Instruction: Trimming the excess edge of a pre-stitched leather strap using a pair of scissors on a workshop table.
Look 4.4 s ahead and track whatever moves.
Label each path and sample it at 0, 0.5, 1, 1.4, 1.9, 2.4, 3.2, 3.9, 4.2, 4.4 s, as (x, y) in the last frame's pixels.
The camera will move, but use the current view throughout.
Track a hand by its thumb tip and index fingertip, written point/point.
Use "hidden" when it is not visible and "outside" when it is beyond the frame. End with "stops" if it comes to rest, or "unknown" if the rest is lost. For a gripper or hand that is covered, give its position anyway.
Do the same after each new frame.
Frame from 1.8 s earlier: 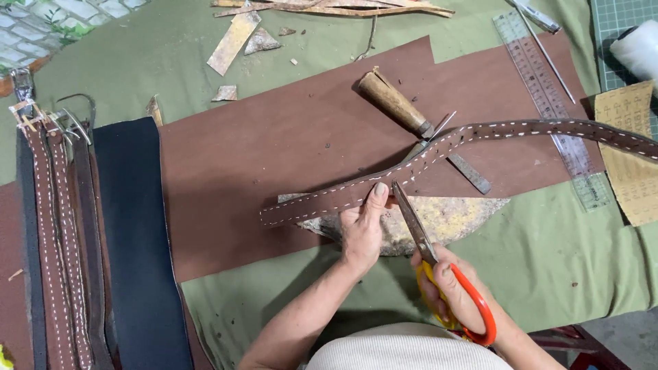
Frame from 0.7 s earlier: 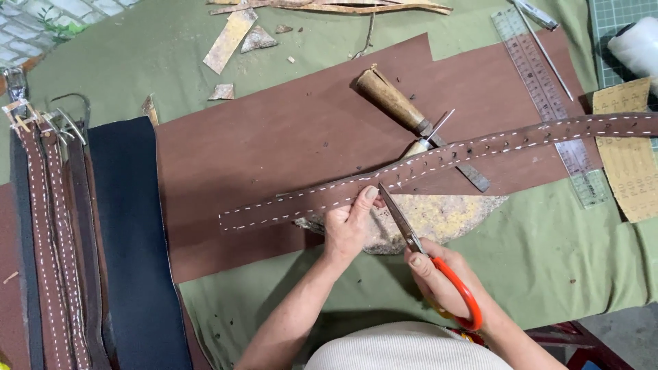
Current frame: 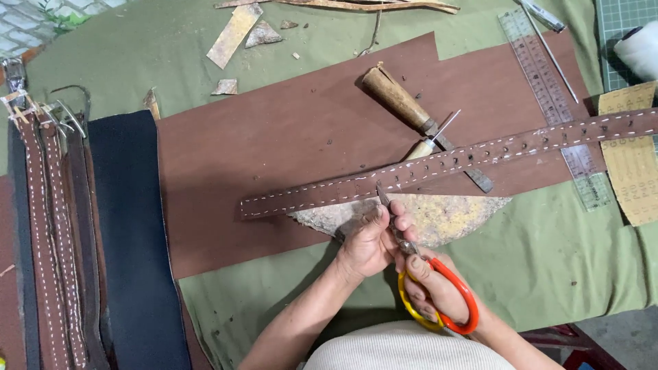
scissors with red and yellow handles: (410, 254) (418, 268) (423, 262) (423, 260) (416, 262) (413, 255) (408, 263) (406, 263) (401, 253) (401, 255)
brown stitched leather strap with punched holes: (468, 156) (464, 160) (470, 160) (465, 158) (465, 159) (463, 158) (459, 165) (448, 154) stops
left hand: (382, 210)/(399, 212) (360, 189)/(368, 194) (374, 199)/(383, 204) (371, 200)/(377, 206) (370, 204)/(376, 220) (357, 187)/(372, 201) (359, 190)/(372, 207) (364, 202)/(362, 233) (368, 211)/(396, 201) (371, 213)/(397, 209)
right hand: (410, 256)/(399, 274) (418, 277)/(406, 290) (438, 256)/(402, 274) (439, 255)/(403, 275) (422, 264)/(398, 273) (426, 251)/(395, 270) (410, 270)/(391, 268) (394, 268)/(394, 277) (396, 258)/(385, 268) (394, 259)/(391, 273)

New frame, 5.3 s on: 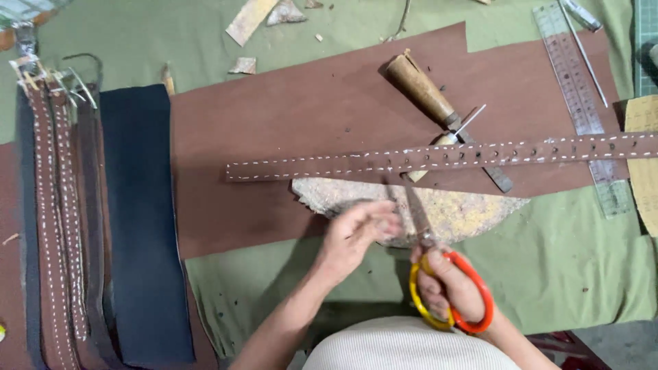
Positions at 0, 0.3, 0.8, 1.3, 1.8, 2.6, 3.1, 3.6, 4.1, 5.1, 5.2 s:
scissors with red and yellow handles: (430, 249) (421, 260) (424, 258) (459, 259) (473, 257) (445, 260) (440, 259) (434, 261) (431, 268) (421, 263) (421, 260)
brown stitched leather strap with punched holes: (463, 155) (462, 160) (464, 156) (458, 141) (298, 120) (364, 117) (362, 118) (356, 122) (356, 127) (350, 130) (345, 135)
left hand: (377, 220)/(385, 209) (362, 156)/(360, 140) (371, 171)/(373, 171) (325, 145)/(336, 159) (312, 120)/(323, 131) (386, 191)/(383, 194) (383, 188)/(379, 188) (382, 192)/(378, 196) (379, 203)/(369, 207) (372, 192)/(366, 198) (371, 193)/(368, 183)
right hand: (431, 251)/(413, 263) (442, 254)/(398, 260) (454, 243)/(402, 273) (492, 260)/(430, 270) (503, 260)/(441, 262) (477, 259)/(415, 279) (471, 254)/(413, 277) (455, 255)/(409, 271) (455, 265)/(406, 275) (426, 267)/(401, 280) (420, 262)/(401, 277)

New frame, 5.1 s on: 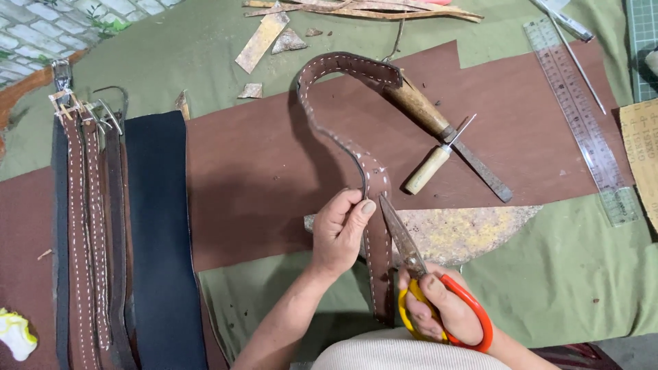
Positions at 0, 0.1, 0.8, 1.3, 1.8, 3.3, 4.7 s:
scissors with red and yellow handles: (419, 272) (420, 269) (421, 269) (418, 271) (420, 273) (455, 261) (425, 261)
brown stitched leather strap with punched holes: (345, 145) (341, 150) (339, 156) (338, 158) (336, 160) (339, 160) (329, 166)
left hand: (369, 204)/(363, 210) (367, 205)/(365, 195) (394, 244)/(423, 230) (394, 248)/(417, 247) (363, 213)/(360, 209) (373, 230)/(353, 242) (382, 263)/(390, 242)
right hand: (424, 276)/(401, 289) (418, 271)/(402, 287) (416, 274)/(429, 315) (408, 276)/(425, 317) (415, 280)/(406, 292) (442, 279)/(452, 239) (409, 277)/(407, 271)

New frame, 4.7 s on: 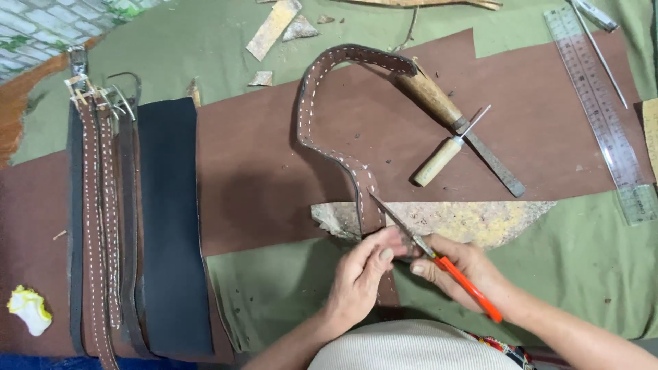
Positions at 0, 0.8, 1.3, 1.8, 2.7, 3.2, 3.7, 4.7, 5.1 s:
scissors with red and yellow handles: (431, 254) (419, 268) (410, 277) (411, 264) (436, 275) (428, 270) (428, 268) (454, 258) (448, 259)
brown stitched leather strap with punched holes: (337, 155) (333, 161) (333, 161) (332, 166) (344, 155) stops
left hand: (386, 253)/(396, 233) (378, 240)/(402, 239) (367, 243)/(391, 252) (334, 213)/(332, 209) (366, 203)/(367, 207) (367, 201)/(368, 198) (367, 203)/(366, 202) (372, 207)/(371, 205) (368, 206)/(366, 213)
right hand: (414, 269)/(412, 263) (408, 281)/(433, 309) (394, 288)/(396, 290) (398, 273)/(409, 284) (453, 263)/(415, 290) (445, 266)/(408, 285) (437, 268)/(412, 285) (455, 257)/(442, 282) (455, 260)/(434, 281)

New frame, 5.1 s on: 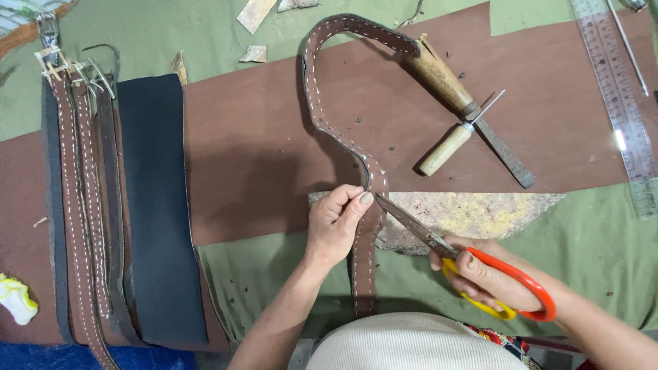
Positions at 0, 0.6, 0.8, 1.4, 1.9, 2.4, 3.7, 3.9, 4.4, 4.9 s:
scissors with red and yellow handles: (450, 254) (406, 266) (408, 267) (422, 245) (427, 259) (418, 265) (425, 268) stops
left hand: (367, 196)/(365, 203) (360, 200)/(360, 205) (363, 202)/(360, 203) (364, 226)/(375, 216) (394, 222)/(431, 215) (392, 230)/(418, 242) (378, 200)/(379, 187) (375, 193)/(375, 200) (368, 195)/(368, 187) (371, 196)/(368, 206)
right hand: (460, 257)/(434, 275) (385, 286)/(400, 261) (384, 279)/(405, 256) (405, 251)/(405, 258) (414, 267)/(415, 281) (403, 272)/(421, 309) (426, 275)/(405, 282) (429, 277)/(406, 283) (441, 271)/(406, 285) (446, 259)/(408, 286)

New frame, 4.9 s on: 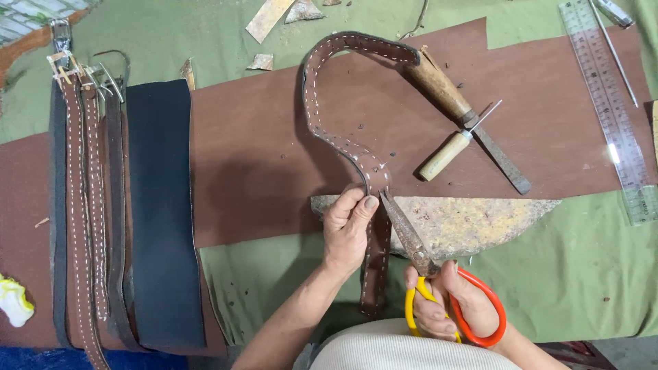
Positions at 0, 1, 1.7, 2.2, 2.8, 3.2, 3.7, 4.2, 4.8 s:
left hand: (375, 198)/(371, 209) (371, 203)/(364, 216) (371, 209)/(363, 195) (398, 232)/(428, 231) (396, 231)/(419, 234) (382, 214)/(363, 194) (376, 210)/(355, 223) (371, 212)/(358, 227) (371, 213)/(348, 227)
right hand: (449, 262)/(410, 288) (433, 275)/(406, 294) (429, 271)/(409, 288) (433, 271)/(414, 288) (424, 272)/(427, 312) (425, 277)/(414, 291) (424, 289)/(405, 295) (448, 280)/(410, 292) (433, 286)/(411, 300)

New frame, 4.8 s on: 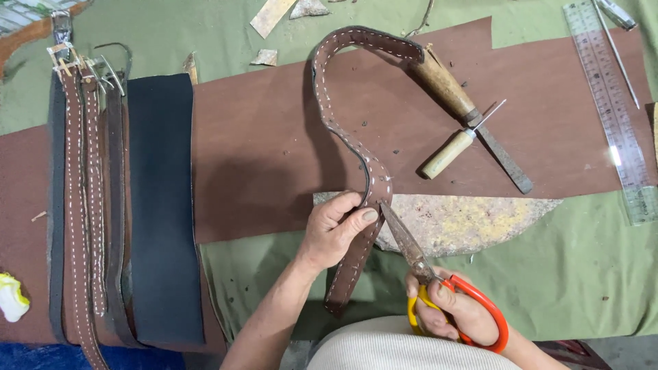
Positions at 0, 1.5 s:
scissors with red and yellow handles: (425, 275) (428, 261)
left hand: (373, 210)/(350, 224) (397, 225)/(423, 210)
right hand: (435, 283)/(412, 297) (436, 261)/(410, 278)

